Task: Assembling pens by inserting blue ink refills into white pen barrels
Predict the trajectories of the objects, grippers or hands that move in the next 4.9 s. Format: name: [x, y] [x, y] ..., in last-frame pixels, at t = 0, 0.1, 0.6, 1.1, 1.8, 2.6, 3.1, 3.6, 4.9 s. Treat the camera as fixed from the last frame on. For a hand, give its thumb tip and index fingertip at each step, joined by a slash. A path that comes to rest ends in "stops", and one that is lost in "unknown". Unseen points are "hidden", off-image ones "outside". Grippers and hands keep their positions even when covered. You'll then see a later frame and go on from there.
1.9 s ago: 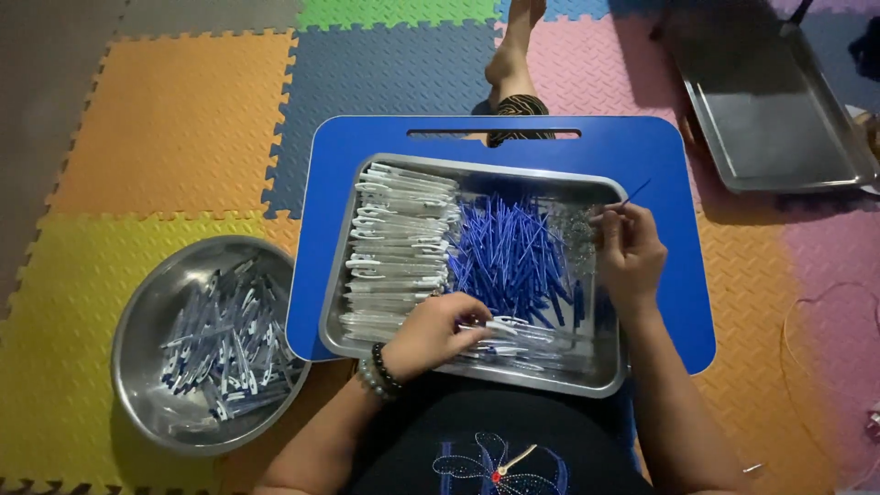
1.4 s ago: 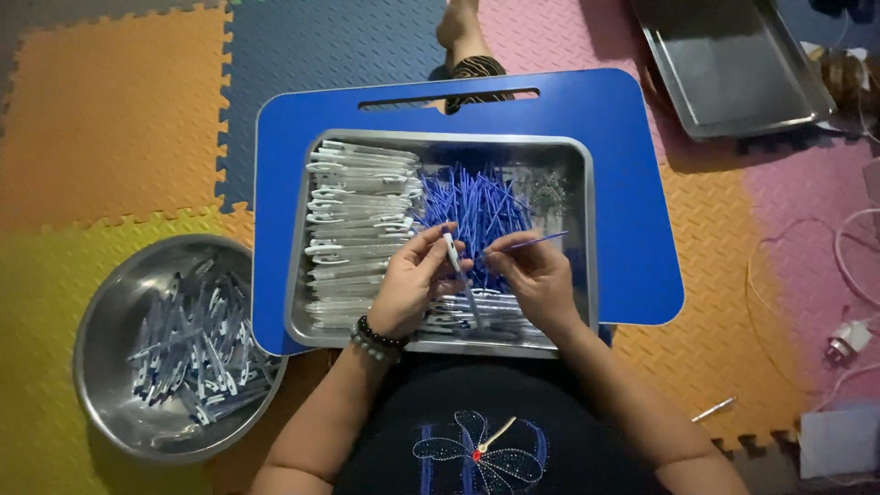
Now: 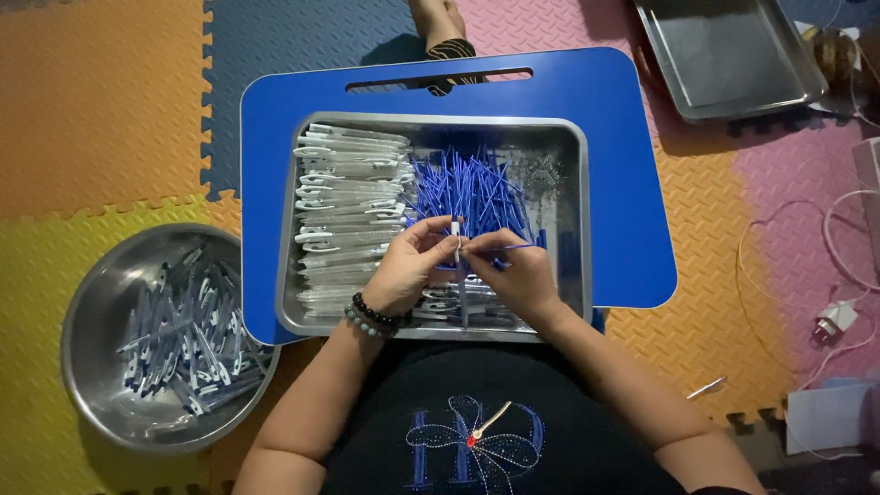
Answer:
thin blue ink refill: [503, 249] [502, 255] [481, 230] [474, 220] [473, 233] [543, 174] [578, 172] [588, 164] [516, 221]
clear pen barrel with white clip: [461, 272] [462, 271] [455, 269] [457, 285] [441, 291] [436, 276] [369, 168] hidden hidden
clear pen barrel with white clip: hidden hidden hidden hidden hidden hidden hidden [467, 290] [468, 251]
left hand: [456, 234]/[457, 216] [457, 235]/[457, 217] [449, 230]/[452, 219] [464, 248]/[469, 239] [449, 240]/[462, 233] [425, 226]/[424, 198] [385, 184]/[396, 177] [438, 280]/[439, 286] [463, 245]/[457, 199]
right hand: [466, 258]/[470, 250] [464, 256]/[467, 250] [478, 247]/[484, 195] [473, 210]/[471, 217] [477, 221]/[470, 230] [522, 193]/[520, 188] [562, 178]/[558, 174] [575, 171]/[569, 168] [479, 237]/[484, 221]

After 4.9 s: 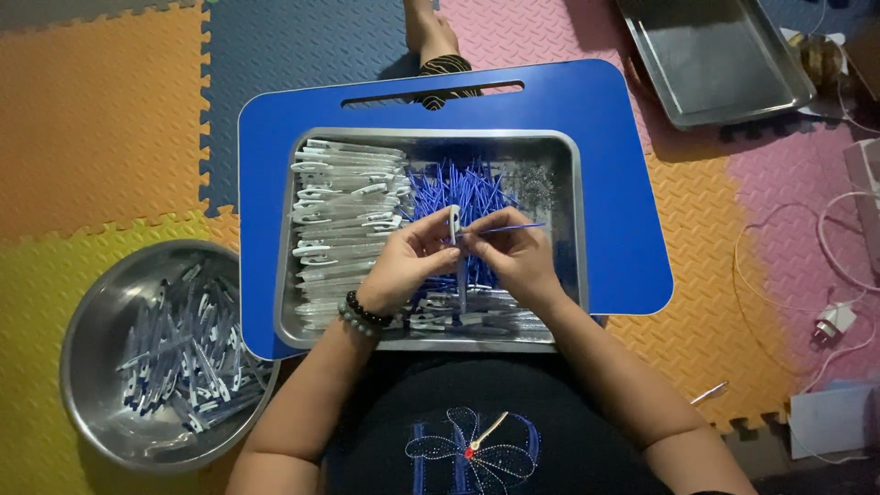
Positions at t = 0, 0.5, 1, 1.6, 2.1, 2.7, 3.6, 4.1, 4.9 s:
thin blue ink refill: [505, 228] [507, 229] [496, 248] [476, 217] [485, 222] [477, 222] [519, 198] [566, 176] [581, 173]
clear pen barrel with white clip: [459, 258] [459, 259] [460, 260] [453, 266] [460, 287] [453, 289] [434, 277] [348, 173] hidden
left hand: [453, 253]/[447, 207] [456, 255]/[449, 209] [458, 254]/[448, 209] [456, 258]/[455, 220] [464, 281]/[475, 246] [455, 280]/[465, 232] [444, 257]/[445, 216] [333, 197]/[349, 177] [348, 229]/[378, 191]
right hand: [469, 245]/[473, 229] [465, 244]/[475, 233] [460, 242]/[468, 241] [482, 222]/[471, 200] [495, 205]/[486, 208] [490, 210]/[476, 214] [513, 201]/[512, 200] [554, 182]/[556, 178] [563, 177]/[562, 175]

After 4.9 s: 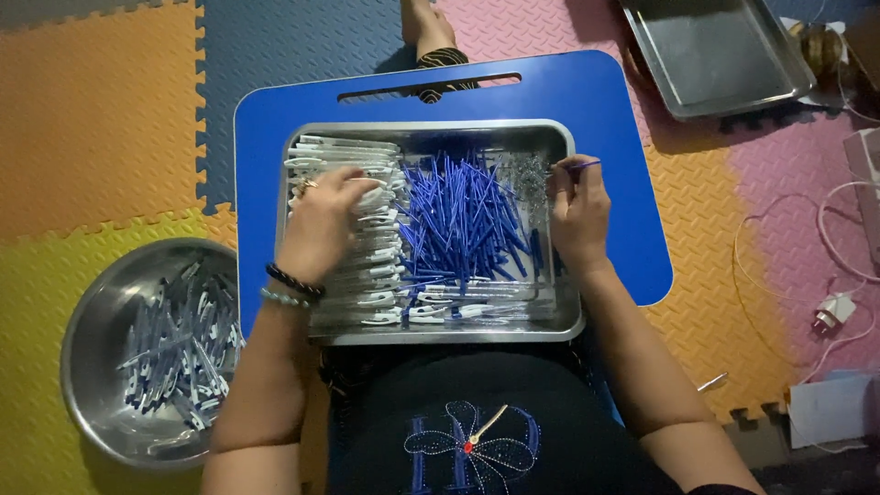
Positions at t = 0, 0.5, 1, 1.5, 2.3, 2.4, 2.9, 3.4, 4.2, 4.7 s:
thin blue ink refill: [579, 165] [577, 162] [531, 190] [503, 215] [494, 247] [495, 245] [492, 250] [518, 227] [510, 211] [459, 223]
clear pen barrel with white clip: hidden [475, 310] [452, 244] [455, 255] [451, 257] [452, 257] [451, 257] [451, 268] [432, 279] [436, 255]
left hand: [346, 224]/[375, 186] [458, 314]/[452, 313] [439, 207]/[443, 194] [445, 219]/[449, 204] [446, 219]/[451, 204] [448, 220]/[453, 205] [451, 220]/[451, 205] [455, 227]/[462, 221] [442, 232]/[450, 214] [435, 223]/[440, 222]
right hand: [560, 169]/[560, 167] [560, 167]/[560, 165] [499, 198]/[519, 188] [468, 232]/[475, 218] [455, 251]/[461, 241] [458, 252]/[462, 240] [454, 245]/[460, 244] [475, 219]/[469, 210] [477, 213]/[476, 218] [461, 218]/[445, 219]

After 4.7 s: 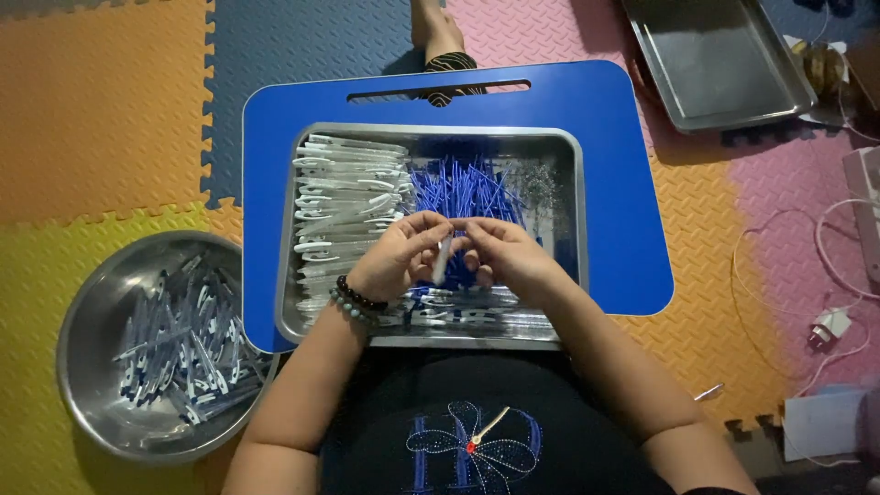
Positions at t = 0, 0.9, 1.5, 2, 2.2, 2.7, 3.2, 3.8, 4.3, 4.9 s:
thin blue ink refill: [467, 226] [475, 229] [564, 160] [471, 273] [365, 369] [470, 256] [513, 262] [542, 254] [542, 230] [518, 170]
clear pen barrel with white clip: [443, 257] [429, 278] [364, 180] hidden hidden hidden hidden hidden hidden hidden
clear pen barrel with white clip: hidden hidden hidden hidden hidden hidden [489, 288] [534, 258] [525, 231] [448, 224]
left hand: [443, 225]/[447, 224] [449, 242]/[454, 238] [380, 176]/[375, 156] [425, 196]/[438, 189] [492, 241]/[497, 242] [457, 242]/[465, 245] [419, 289]/[421, 293] [462, 294]/[465, 266] [470, 241]/[484, 218] [432, 192]/[434, 176]
right hand: [470, 221]/[453, 222] [484, 216]/[477, 219] [544, 182]/[546, 180] [475, 247]/[463, 243] [372, 350]/[344, 325] [469, 267]/[468, 245] [522, 295]/[509, 278] [553, 275]/[555, 260] [536, 255]/[540, 235] [515, 166]/[481, 195]

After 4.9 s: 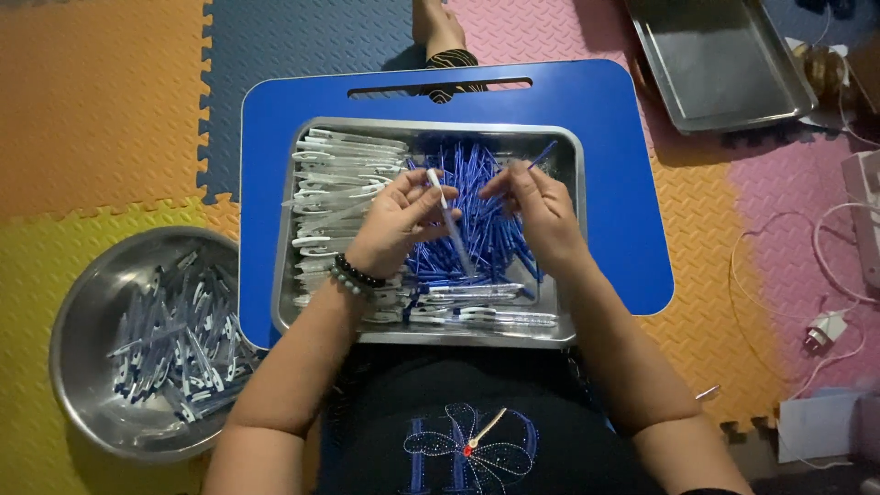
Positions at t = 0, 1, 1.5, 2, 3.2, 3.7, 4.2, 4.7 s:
thin blue ink refill: [523, 168] [501, 207] [497, 221] [471, 195] [466, 217] [463, 216] [479, 200] [583, 147]
clear pen barrel with white clip: [450, 221] [454, 235] [455, 237] [450, 239] [434, 258] [436, 238] [432, 257] [352, 156]
left hand: [434, 188]/[437, 172] [443, 204]/[447, 180] [446, 205]/[445, 184] [448, 204]/[451, 191] [447, 216]/[455, 211] [441, 212]/[445, 215] [445, 226]/[447, 221] [358, 178]/[371, 151]
right hand: [520, 164]/[484, 192] [458, 223]/[468, 210] [453, 221]/[466, 217] [478, 203]/[462, 186] [470, 208]/[463, 219] [472, 204]/[454, 207] [485, 197]/[481, 181] [580, 147]/[579, 146]

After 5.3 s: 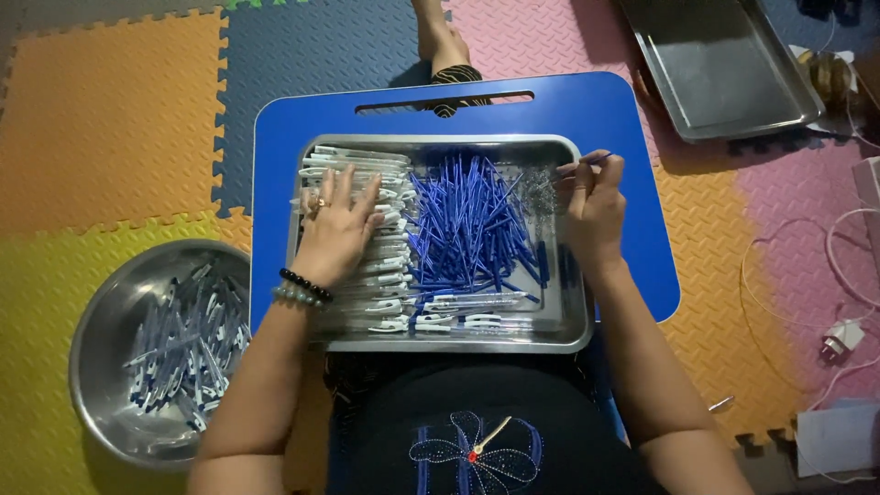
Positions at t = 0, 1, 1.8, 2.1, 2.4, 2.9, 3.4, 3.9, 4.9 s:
thin blue ink refill: [587, 162] [601, 170] [503, 228] [496, 230] [500, 228] [503, 239] [495, 255] [472, 225] [469, 233]
clear pen barrel with white clip: [476, 298] [469, 293] [451, 250] [456, 261] [457, 261] [459, 261] [460, 262] [453, 277] [439, 289]
left hand: [383, 212]/[378, 176] [430, 306]/[427, 306] [441, 211]/[443, 201] [442, 224]/[446, 217] [440, 225]/[442, 218] [446, 223]/[445, 217] [449, 222]/[443, 218] [455, 233]/[458, 225] [450, 238]/[459, 231]
right hand: [585, 164]/[584, 160] [589, 169]/[592, 161] [464, 247]/[469, 233] [463, 252]/[465, 237] [466, 246]/[469, 230] [463, 254]/[471, 240] [457, 249]/[464, 248] [474, 224]/[465, 220] [480, 217]/[469, 233]

